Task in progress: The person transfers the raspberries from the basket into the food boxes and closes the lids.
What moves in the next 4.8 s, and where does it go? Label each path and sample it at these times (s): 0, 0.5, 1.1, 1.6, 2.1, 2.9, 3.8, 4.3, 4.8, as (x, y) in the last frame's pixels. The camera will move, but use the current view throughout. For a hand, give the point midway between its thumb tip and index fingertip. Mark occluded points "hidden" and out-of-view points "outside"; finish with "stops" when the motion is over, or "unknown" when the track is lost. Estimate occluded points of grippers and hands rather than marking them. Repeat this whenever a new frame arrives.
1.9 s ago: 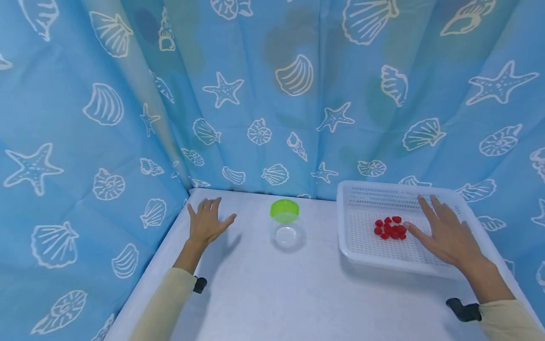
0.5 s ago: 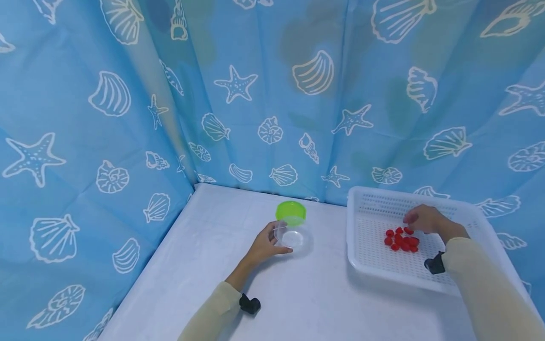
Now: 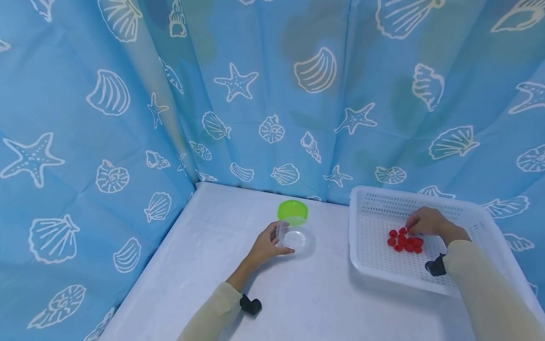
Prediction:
red raspberry: (410, 233) (401, 212) (352, 198) (308, 211) (289, 233) (288, 241) stops
right hand: (405, 229) (397, 211) (352, 195) (310, 208) (291, 231) (289, 231) (395, 209) unknown

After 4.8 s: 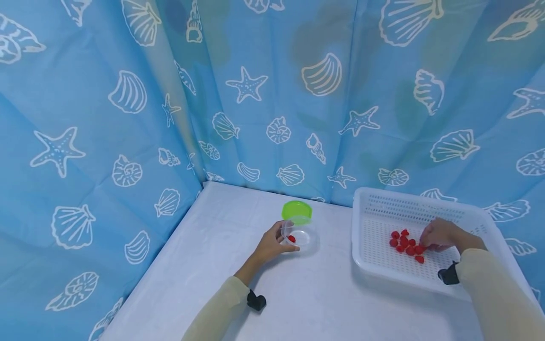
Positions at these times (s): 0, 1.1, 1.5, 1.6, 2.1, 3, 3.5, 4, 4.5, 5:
red raspberry: (421, 248) (407, 225) (399, 219) (395, 213) (356, 201) (300, 229) (297, 234) (303, 233) stops
right hand: (417, 241) (404, 224) (395, 215) (391, 210) (356, 200) (301, 228) (299, 237) (309, 216) (382, 201) (401, 220)

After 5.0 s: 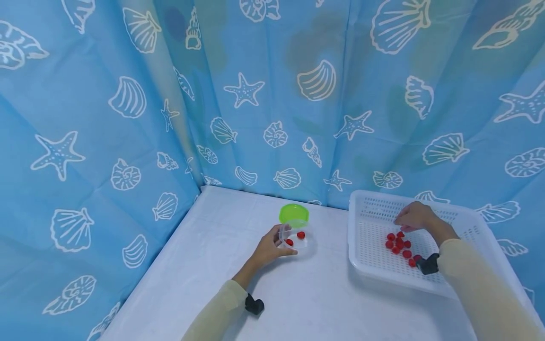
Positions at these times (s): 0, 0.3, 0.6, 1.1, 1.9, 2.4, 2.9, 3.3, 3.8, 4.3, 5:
red raspberry: (391, 237) (391, 237) (390, 236) (386, 231) (380, 223) (356, 205) (315, 207) (298, 225) (295, 238) (296, 242) (299, 248)
right hand: (396, 222) (394, 228) (391, 232) unknown

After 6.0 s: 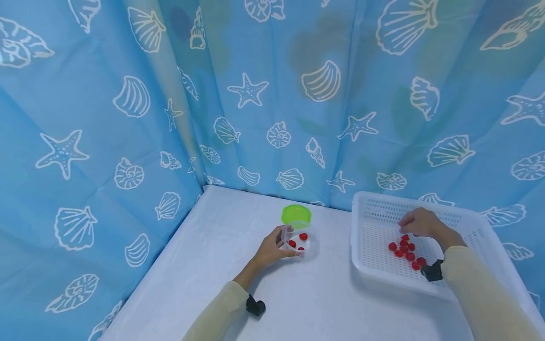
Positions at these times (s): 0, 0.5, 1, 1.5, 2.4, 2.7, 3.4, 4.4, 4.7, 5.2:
red raspberry: (405, 238) (405, 238) (407, 236) (405, 235) (379, 213) (358, 208) (301, 220) (296, 237) (297, 243) (297, 246)
right hand: (397, 227) (401, 234) (403, 234) (402, 235) (375, 209) (355, 204) (302, 216) (298, 236) stops

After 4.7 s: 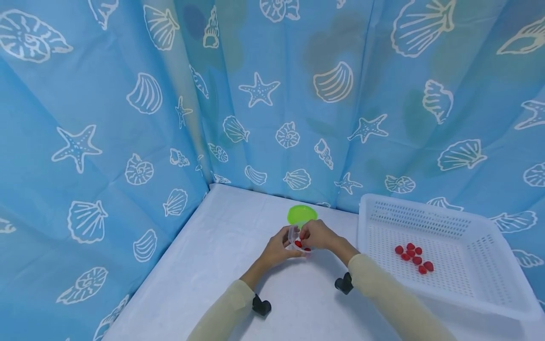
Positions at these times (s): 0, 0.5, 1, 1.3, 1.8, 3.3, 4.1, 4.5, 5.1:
red raspberry: (418, 251) (418, 251) (418, 251) (418, 251) (418, 251) (418, 249) (396, 217) (372, 207) (340, 208)
right hand: (303, 239) (304, 241) (323, 219) (363, 210) (402, 229) (413, 242) (392, 215) (371, 205) (340, 206)

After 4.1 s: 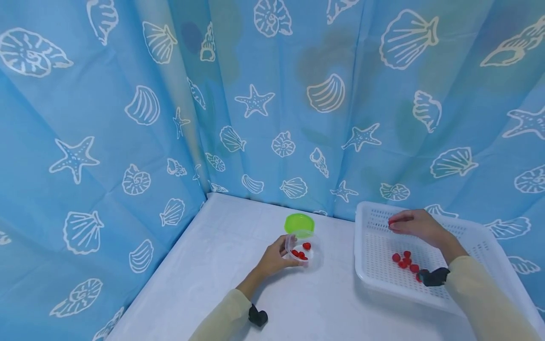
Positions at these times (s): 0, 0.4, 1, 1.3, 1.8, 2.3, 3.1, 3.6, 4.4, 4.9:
red raspberry: (392, 224) (368, 215) (336, 216) (322, 223) (304, 243) (300, 247) (297, 246) stops
right hand: (388, 222) (367, 213) (336, 214) (322, 222) (306, 239) (302, 243) (298, 242) (299, 237) (374, 208) (402, 237)

